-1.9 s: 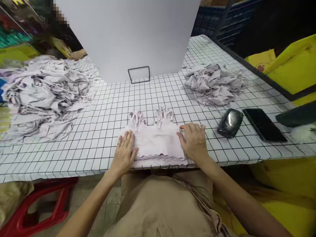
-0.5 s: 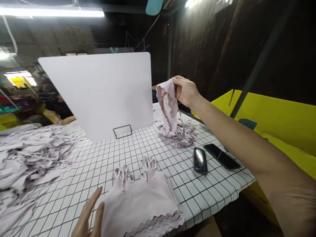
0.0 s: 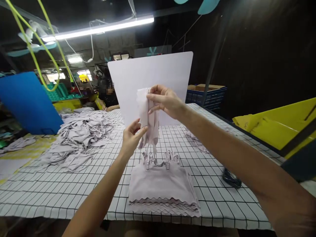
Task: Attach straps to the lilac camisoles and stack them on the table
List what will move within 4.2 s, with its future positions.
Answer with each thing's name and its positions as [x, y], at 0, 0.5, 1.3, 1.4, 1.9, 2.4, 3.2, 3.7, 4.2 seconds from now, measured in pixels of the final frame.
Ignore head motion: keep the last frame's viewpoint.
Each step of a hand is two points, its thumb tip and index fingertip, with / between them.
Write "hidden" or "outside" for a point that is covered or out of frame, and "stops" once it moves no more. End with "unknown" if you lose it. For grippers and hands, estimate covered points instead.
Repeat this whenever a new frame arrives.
lilac camisole: [148, 117] [139, 137] [145, 137] [145, 140] [140, 150] [141, 156] [155, 135] [151, 111] [157, 159]
left hand: [148, 127]/[145, 121] [133, 123]/[134, 125] [133, 127]/[136, 127] [136, 122]/[139, 124] [142, 131]/[140, 137] [141, 138]/[135, 142] [130, 131]/[127, 130] [125, 104]/[124, 103] [136, 158]/[137, 158]
right hand: [145, 95]/[151, 94] [135, 111]/[139, 116] [140, 121]/[144, 122] [137, 129]/[139, 124] [141, 141]/[135, 134] [147, 137]/[155, 136] [180, 121]/[183, 120] [172, 102]/[172, 98] [180, 157]/[181, 161]

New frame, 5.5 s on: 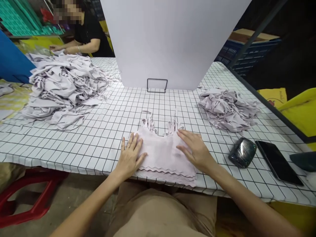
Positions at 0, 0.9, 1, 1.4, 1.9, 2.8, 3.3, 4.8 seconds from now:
lilac camisole: [163, 153] [156, 152] [156, 155] [160, 159] [160, 158] stops
left hand: [145, 153]/[144, 138] [135, 122]/[140, 123] [140, 127]/[146, 129] [150, 134]/[153, 135] [148, 128]/[154, 128] [149, 135]/[151, 137] [149, 126]/[150, 126] [146, 144]/[144, 145]
right hand: [178, 147]/[174, 133] [141, 105]/[140, 107] [146, 118]/[143, 118] [155, 138]/[152, 140] [146, 136]/[147, 143] [152, 131]/[150, 133] [150, 124]/[150, 126] [146, 141]/[149, 144]

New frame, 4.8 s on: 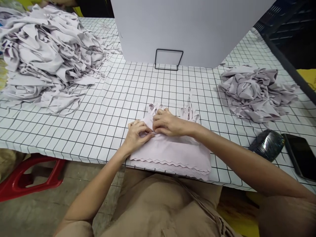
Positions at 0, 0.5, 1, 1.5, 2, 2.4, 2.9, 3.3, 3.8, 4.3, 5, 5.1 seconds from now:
lilac camisole: [170, 149] [171, 149] [170, 149] [170, 149] [170, 149] [170, 149] [171, 152] [172, 152] [171, 147] [173, 145] [175, 146] [179, 149]
left hand: [154, 134]/[151, 135] [155, 135]/[152, 136] [155, 135]/[152, 136] [156, 135]/[152, 136] [155, 135]/[152, 136] [155, 135]/[151, 136] [155, 134]/[152, 136] [154, 137]/[150, 137] [152, 134]/[150, 131] [158, 151]/[157, 129] [189, 119]/[188, 118] [197, 120]/[198, 123]
right hand: [155, 130]/[158, 134] [154, 128]/[157, 132] [153, 130]/[157, 134] [153, 131]/[156, 134] [154, 131]/[158, 134] [152, 129]/[156, 134] [149, 129]/[153, 134] [150, 106]/[154, 113] [148, 97]/[151, 104] [178, 148]/[181, 124] [205, 83]/[206, 84] [215, 84]/[216, 85]

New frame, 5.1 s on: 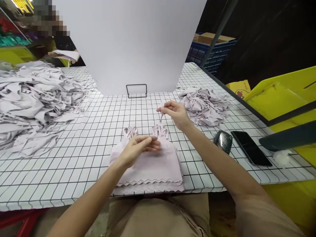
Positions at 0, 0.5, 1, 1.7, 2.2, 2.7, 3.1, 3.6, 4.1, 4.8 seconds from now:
lilac camisole: [148, 165] [145, 173] [138, 169] [151, 168] [151, 164] [150, 161] [149, 163] [147, 162] stops
left hand: [154, 137]/[158, 139] [170, 146]/[173, 148] [166, 142]/[168, 148] [163, 153]/[160, 155] [161, 147]/[160, 148] [159, 145]/[159, 146] [155, 154]/[151, 152] [154, 152]/[153, 153] stops
right hand: [162, 109]/[164, 109] [175, 160]/[168, 156] [155, 155]/[151, 148] [165, 145]/[164, 133] [164, 143]/[165, 145] [161, 142]/[161, 143] [160, 145]/[160, 148] [156, 148]/[156, 152] [156, 149]/[157, 153] [154, 149]/[156, 153]

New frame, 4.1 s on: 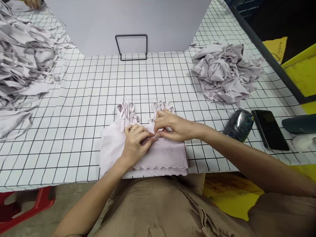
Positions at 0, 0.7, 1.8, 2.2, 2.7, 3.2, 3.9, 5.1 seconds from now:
left hand: [156, 136]/[153, 139] [155, 135]/[153, 139] [155, 136]/[152, 139] [154, 137]/[152, 140] [154, 136]/[156, 126] [165, 147]/[170, 131] [161, 147]/[173, 136] [170, 134]/[176, 117]
right hand: [158, 133]/[159, 137] [155, 134]/[158, 139] [167, 107]/[166, 108] [166, 96]/[170, 102] [159, 101]/[168, 102] [165, 105]/[169, 100] [213, 89]/[210, 79] unknown

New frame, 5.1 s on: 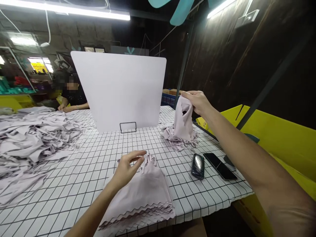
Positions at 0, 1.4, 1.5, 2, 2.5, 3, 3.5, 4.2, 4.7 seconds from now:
lilac camisole: [184, 118] [143, 140] [143, 141] [129, 155] [125, 154] [131, 154] [130, 136] [132, 131] [137, 180]
left hand: [145, 157]/[147, 153] [113, 121]/[113, 127] [111, 118]/[111, 124] [127, 126]/[124, 131] [123, 139]/[121, 139] [125, 145]/[127, 144] [95, 140]/[96, 145] [104, 129]/[102, 129] [103, 198]/[108, 198]
right hand: [178, 93]/[182, 98] [156, 120]/[154, 117] [156, 128]/[154, 127] [135, 138]/[129, 131] [117, 140]/[120, 142] [123, 135]/[127, 136] [147, 115]/[152, 116] [151, 124]/[153, 123] [164, 180]/[163, 184]

